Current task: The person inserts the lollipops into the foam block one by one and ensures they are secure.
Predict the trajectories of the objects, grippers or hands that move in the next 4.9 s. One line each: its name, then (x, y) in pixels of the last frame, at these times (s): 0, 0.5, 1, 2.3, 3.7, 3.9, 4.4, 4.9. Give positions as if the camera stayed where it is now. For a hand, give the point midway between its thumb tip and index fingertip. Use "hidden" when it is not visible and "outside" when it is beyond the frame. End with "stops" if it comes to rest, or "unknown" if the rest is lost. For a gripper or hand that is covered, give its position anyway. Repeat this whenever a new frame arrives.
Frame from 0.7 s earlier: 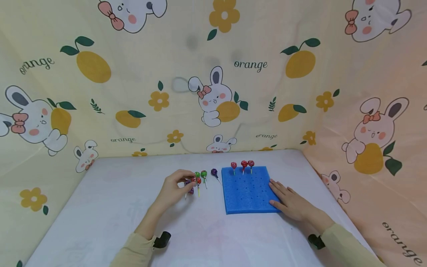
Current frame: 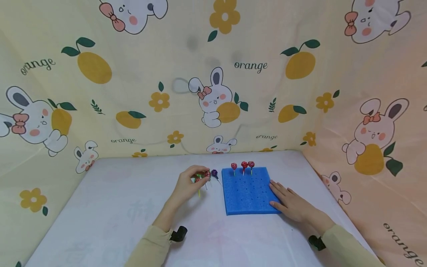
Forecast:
green and red lollipop: (207, 175) (218, 172) (228, 169) (236, 172) stops
left hand: (213, 174) (224, 169) (232, 167) (241, 170) (240, 170) (236, 168) (220, 165) (200, 168)

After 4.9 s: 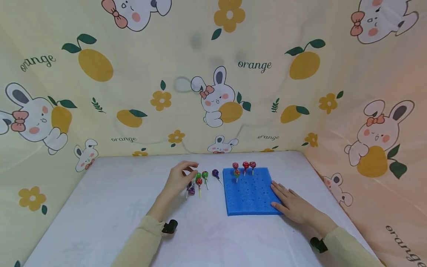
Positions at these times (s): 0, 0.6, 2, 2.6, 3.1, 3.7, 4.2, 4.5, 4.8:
purple and red lollipop: (189, 185) (189, 185) (188, 182) (186, 180) (188, 181) (201, 176) (217, 176) (227, 173) (234, 170)
left hand: (201, 168) (194, 176) (194, 181) (193, 180) (195, 179) (206, 175) (223, 174) (232, 173) (240, 170)

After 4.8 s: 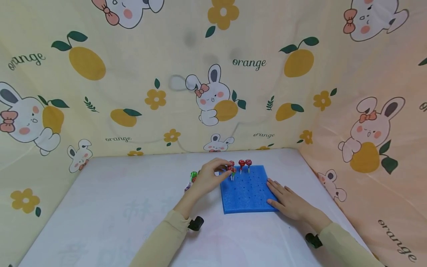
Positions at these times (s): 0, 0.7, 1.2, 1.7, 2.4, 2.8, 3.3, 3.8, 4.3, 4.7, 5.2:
purple and red lollipop: (230, 168) (240, 165) (242, 167) (242, 169) (242, 170) stops
left hand: (236, 168) (246, 163) (249, 167) (249, 169) (249, 170) (248, 172) (249, 172) (245, 166) (223, 160) (206, 161) (195, 176)

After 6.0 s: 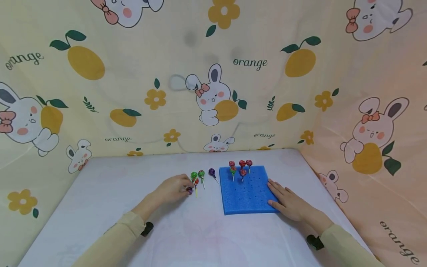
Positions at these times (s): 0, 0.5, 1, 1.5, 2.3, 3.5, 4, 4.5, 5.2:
purple and red lollipop: (189, 190) (191, 190) (190, 188) (195, 184) (215, 180) (247, 171) (252, 170) stops
left hand: (195, 191) (197, 193) (198, 190) (202, 185) (221, 181) (255, 172) stops

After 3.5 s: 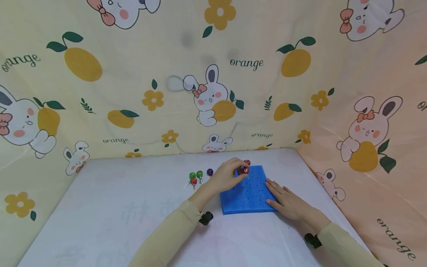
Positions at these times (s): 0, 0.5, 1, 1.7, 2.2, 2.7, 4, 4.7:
left hand: (253, 171) (257, 169) (256, 170) (256, 171) (256, 171) (256, 171) (229, 163) (200, 166)

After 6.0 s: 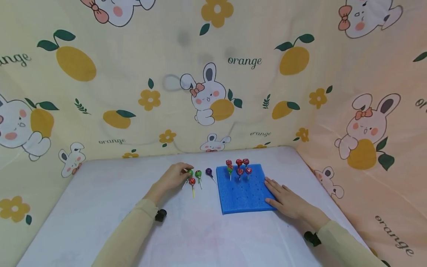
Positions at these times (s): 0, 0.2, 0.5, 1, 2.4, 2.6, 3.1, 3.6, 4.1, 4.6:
green lollipop: (190, 174) (189, 172) (188, 171) (190, 171) (226, 178) (229, 178) (231, 180) stops
left hand: (196, 172) (196, 171) (194, 171) (197, 169) (230, 175) (233, 177) (237, 178) (238, 180) stops

